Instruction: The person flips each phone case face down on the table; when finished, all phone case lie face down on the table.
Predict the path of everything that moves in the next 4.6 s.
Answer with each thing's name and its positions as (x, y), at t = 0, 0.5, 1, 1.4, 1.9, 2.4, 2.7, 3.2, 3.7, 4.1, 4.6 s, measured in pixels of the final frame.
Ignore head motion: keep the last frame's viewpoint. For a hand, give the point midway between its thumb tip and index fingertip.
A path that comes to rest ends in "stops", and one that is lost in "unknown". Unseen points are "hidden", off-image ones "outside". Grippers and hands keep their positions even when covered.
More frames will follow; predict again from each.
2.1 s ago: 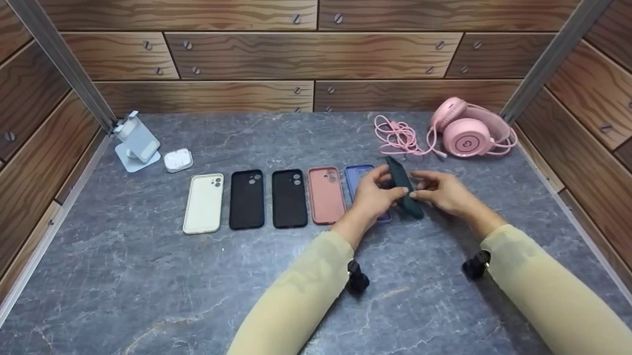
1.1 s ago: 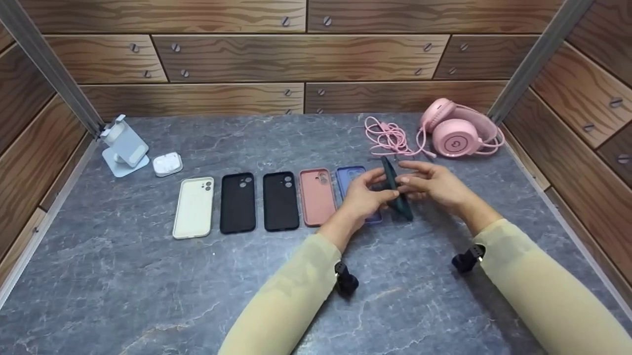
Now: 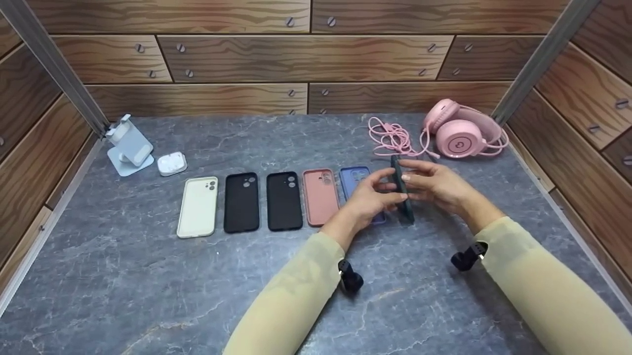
right hand: (408, 176) (407, 176) (409, 175) (410, 175) (419, 171) (425, 168) (424, 171) (424, 176) (423, 178) stops

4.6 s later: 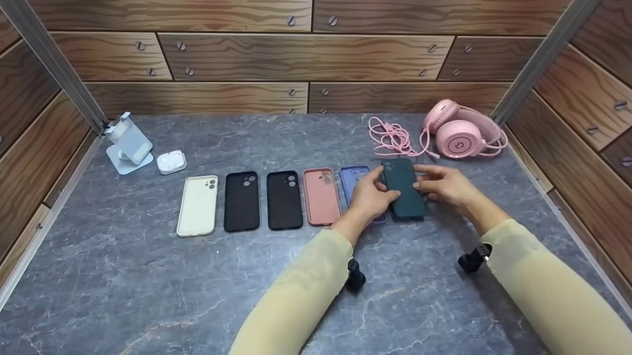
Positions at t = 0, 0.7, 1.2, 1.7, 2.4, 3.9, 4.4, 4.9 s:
left hand: (397, 183) (398, 185) (398, 188) (398, 188) (398, 191) (354, 180) (353, 186) (355, 191)
right hand: (419, 181) (419, 184) (420, 184) (419, 184) (420, 185) (395, 182) (384, 186) (381, 192)

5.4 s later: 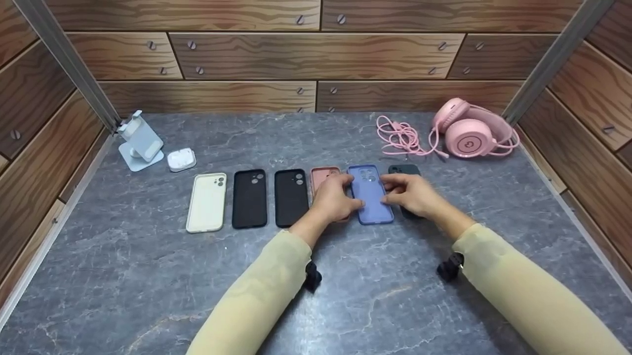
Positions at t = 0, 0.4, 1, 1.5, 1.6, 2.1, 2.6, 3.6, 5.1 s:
left hand: (366, 193) (367, 195) (365, 195) (364, 192) (364, 191) (365, 187) (367, 186) (367, 185) (383, 188)
right hand: (388, 194) (388, 194) (389, 194) (389, 194) (389, 194) (388, 195) (388, 196) (389, 190) (383, 180)

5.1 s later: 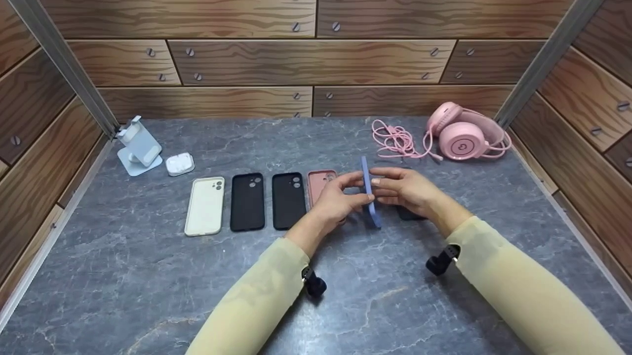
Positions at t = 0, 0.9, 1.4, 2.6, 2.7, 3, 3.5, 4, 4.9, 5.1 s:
right hand: (379, 182) (381, 180) (382, 178) (391, 173) (392, 172) (394, 170) (393, 175) (389, 180) stops

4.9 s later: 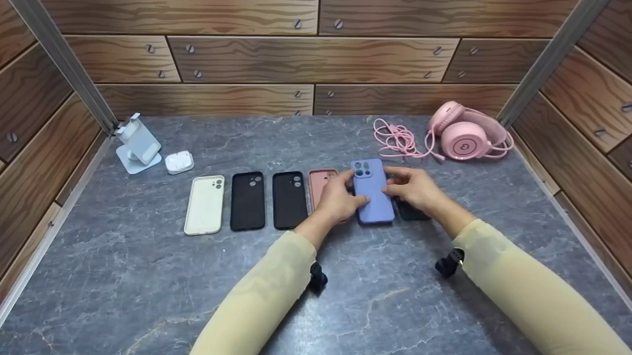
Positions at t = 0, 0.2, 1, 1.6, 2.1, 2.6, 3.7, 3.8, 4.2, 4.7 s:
left hand: (369, 188) (368, 189) (367, 190) (368, 191) (369, 191) (363, 183) (324, 186) (324, 188) stops
right hand: (390, 184) (390, 185) (390, 186) (389, 186) (390, 186) (391, 183) (353, 187) (351, 188) (347, 191) (347, 195)

